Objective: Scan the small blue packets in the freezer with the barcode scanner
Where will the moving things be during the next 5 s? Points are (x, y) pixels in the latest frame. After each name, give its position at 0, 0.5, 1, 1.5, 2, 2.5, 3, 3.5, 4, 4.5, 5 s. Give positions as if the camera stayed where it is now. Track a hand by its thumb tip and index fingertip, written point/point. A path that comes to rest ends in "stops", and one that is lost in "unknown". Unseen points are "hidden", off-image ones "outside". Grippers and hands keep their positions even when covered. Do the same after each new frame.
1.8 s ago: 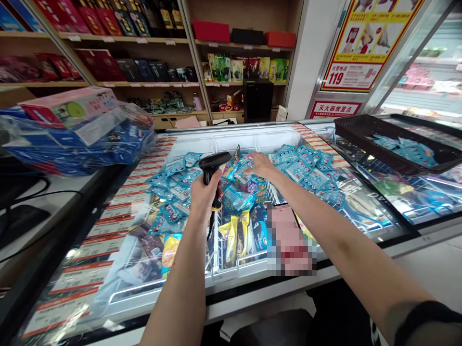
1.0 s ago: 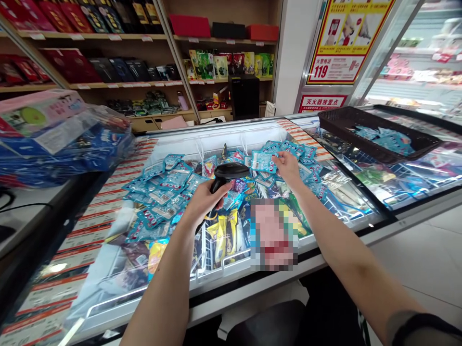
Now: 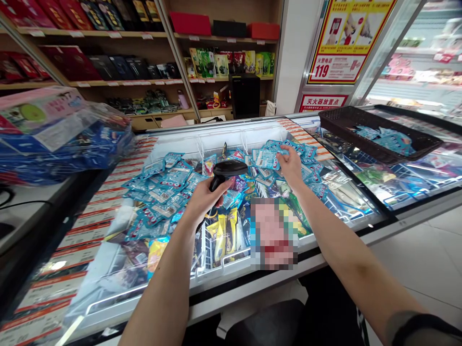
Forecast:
black barcode scanner: (226, 173) (183, 167) (166, 170) (158, 174) (148, 175) (185, 171) (223, 176) (227, 177) (227, 177) (206, 169) (200, 168)
small blue packet: (269, 160) (275, 158) (279, 154) hidden hidden hidden hidden hidden hidden hidden hidden
small blue packet: hidden (199, 182) (199, 182) (199, 182) (199, 182) (244, 165) (258, 164) (258, 166) (258, 166) (276, 153) (277, 152)
left hand: (231, 184)/(225, 190) (194, 171)/(192, 178) (180, 171)/(177, 180) (170, 174)/(170, 184) (161, 176)/(163, 185) (194, 174)/(193, 182) (230, 184)/(222, 193) (231, 187)/(224, 196) (232, 187)/(225, 196) (214, 178)/(210, 186) (210, 176)/(206, 184)
right hand: (279, 153)/(280, 149) (271, 162)/(279, 154) (279, 156)/(282, 149) (232, 174)/(231, 176) (199, 190)/(212, 181) (251, 161)/(254, 158) (267, 160)/(270, 158) (267, 161)/(269, 160) (268, 160)/(269, 158) (282, 153)/(286, 151) (279, 158)/(282, 153)

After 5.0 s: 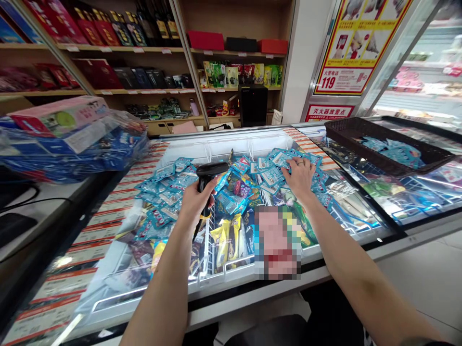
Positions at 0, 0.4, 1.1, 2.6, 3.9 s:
black barcode scanner: (209, 174) (196, 175) (147, 184) (163, 182) (191, 171)
pile of small blue packets: (167, 194) (167, 194) (167, 194) (202, 194) (229, 181)
left hand: (218, 182)/(213, 189) (206, 181)/(203, 188) (162, 187)/(163, 196) (167, 182)/(175, 183) (199, 172)/(199, 177)
right hand: (285, 166)/(287, 161) (284, 165)/(286, 161) (270, 167)/(270, 161) (188, 183)/(190, 172) (243, 202)/(243, 187)

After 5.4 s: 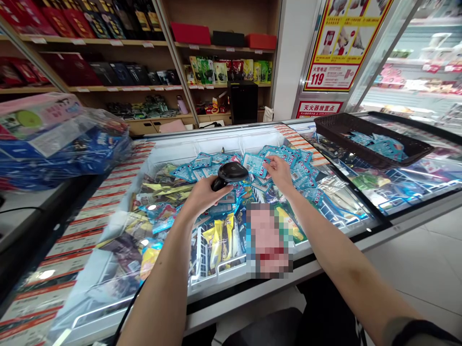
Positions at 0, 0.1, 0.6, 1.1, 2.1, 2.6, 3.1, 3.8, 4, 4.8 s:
black barcode scanner: (230, 175) (230, 176) (231, 176) (233, 176) (200, 163) (186, 168) (181, 169) (184, 169) (186, 169) (217, 183)
small blue packet: (256, 165) (256, 165) (256, 166) (257, 165) (281, 153) (278, 155) (278, 155) hidden hidden hidden
small blue packet: hidden hidden hidden hidden hidden hidden hidden (244, 171) (251, 172) (259, 164)
left hand: (234, 188)/(225, 190) (234, 188)/(225, 191) (235, 189)/(225, 192) (236, 189)/(228, 190) (209, 177)/(203, 181) (197, 180)/(191, 185) (191, 181)/(187, 184) (194, 181)/(188, 188) (196, 182)/(190, 188) (219, 199)/(211, 200)
right hand: (264, 164)/(264, 160) (264, 163)/(264, 159) (265, 163)/(265, 159) (267, 162)/(266, 156) (290, 154)/(294, 150) (273, 161)/(273, 156) (235, 192)/(230, 174) (256, 167)/(250, 166) (259, 164)/(257, 165) (268, 159)/(271, 154)

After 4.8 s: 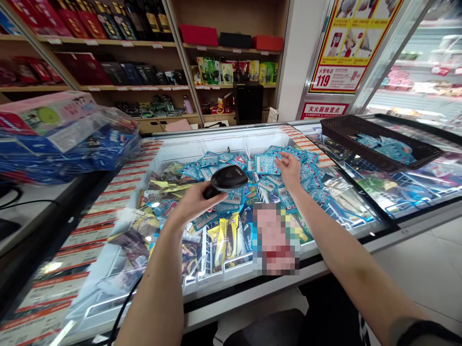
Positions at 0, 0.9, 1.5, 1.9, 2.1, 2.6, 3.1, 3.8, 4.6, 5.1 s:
black barcode scanner: (226, 181) (221, 175) (211, 168) (210, 168) (210, 167) (210, 169) (211, 168) (223, 177) (228, 181) (218, 174)
small blue packet: (266, 163) (272, 162) (287, 153) (286, 155) (286, 155) (286, 155) (286, 155) (286, 155) (286, 155) hidden
small blue packet: hidden hidden hidden hidden hidden hidden (240, 182) (257, 161) (256, 162) (279, 153)
left hand: (228, 196)/(220, 197) (225, 190)/(217, 191) (216, 181)/(207, 183) (215, 182)/(207, 183) (214, 181)/(206, 183) (214, 182)/(206, 183) (215, 182)/(206, 182) (224, 191)/(217, 187) (227, 195)/(220, 193) (220, 188)/(212, 187)
right hand: (275, 159)/(278, 154) (280, 157)/(284, 153) (285, 158)/(294, 147) (276, 164)/(284, 152) (269, 171)/(274, 159) (246, 186)/(245, 179) (241, 186)/(246, 179) (266, 164)/(272, 164) (265, 164)/(272, 164) (287, 153)/(294, 148)

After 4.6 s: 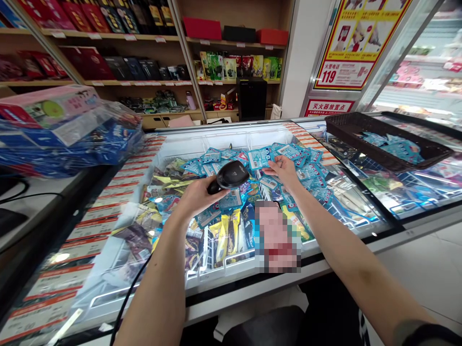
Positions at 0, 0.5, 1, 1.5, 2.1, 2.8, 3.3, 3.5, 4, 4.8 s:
black barcode scanner: (230, 177) (220, 170) (215, 167) (209, 167) (192, 164) (214, 170) (225, 174) (227, 175) stops
small blue packet: (259, 159) (282, 150) (285, 150) stops
small blue packet: hidden hidden hidden hidden hidden (248, 177) (253, 173) (254, 170) (260, 166) (260, 159)
left hand: (229, 191)/(222, 189) (222, 184)/(214, 183) (218, 182)/(211, 179) (213, 180)/(204, 181) (200, 177)/(191, 177) (216, 184)/(208, 182) (227, 189)/(219, 184) (228, 189)/(221, 184) (229, 189)/(221, 186) (231, 190)/(225, 185)
right hand: (267, 161)/(275, 161) (291, 150)/(298, 145) (293, 151)/(294, 151) (267, 164)/(266, 166) (233, 203)/(229, 188) (250, 174)/(255, 170) (257, 171)/(261, 170) (259, 168)/(262, 169) (265, 162)/(266, 162) (260, 167)/(268, 167)

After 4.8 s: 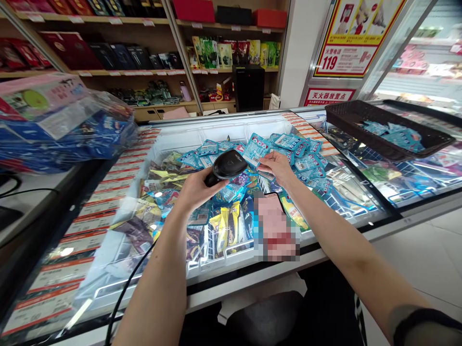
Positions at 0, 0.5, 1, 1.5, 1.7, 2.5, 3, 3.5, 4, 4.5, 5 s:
black barcode scanner: (227, 167) (229, 168) (228, 167) (208, 158) (202, 158) (172, 156) (180, 157) (183, 155) (223, 166) (231, 170) (232, 171)
small blue packet: (257, 150) (256, 152) (256, 151) (272, 147) (267, 146) (252, 153) (252, 153) (252, 153) hidden hidden hidden
small blue packet: (200, 210) (200, 210) (200, 210) (200, 210) (200, 210) (200, 210) (200, 210) (217, 181) (248, 162) (252, 157) (251, 154)
left hand: (228, 182)/(222, 177) (230, 184)/(224, 181) (229, 184)/(222, 181) (212, 173)/(204, 175) (208, 172)/(199, 172) (182, 167)/(176, 169) (188, 168)/(182, 172) (190, 168)/(184, 169) (223, 180)/(216, 178) (229, 183)/(222, 181) (230, 185)/(223, 182)
right hand: (258, 159)/(266, 158) (259, 159)/(265, 159) (258, 158)/(265, 159) (275, 145)/(280, 148) (277, 145)/(282, 146) (222, 185)/(225, 186) (203, 207)/(215, 200) (228, 171)/(238, 171) (257, 163)/(260, 159) (261, 158)/(263, 155) (263, 156)/(266, 153)

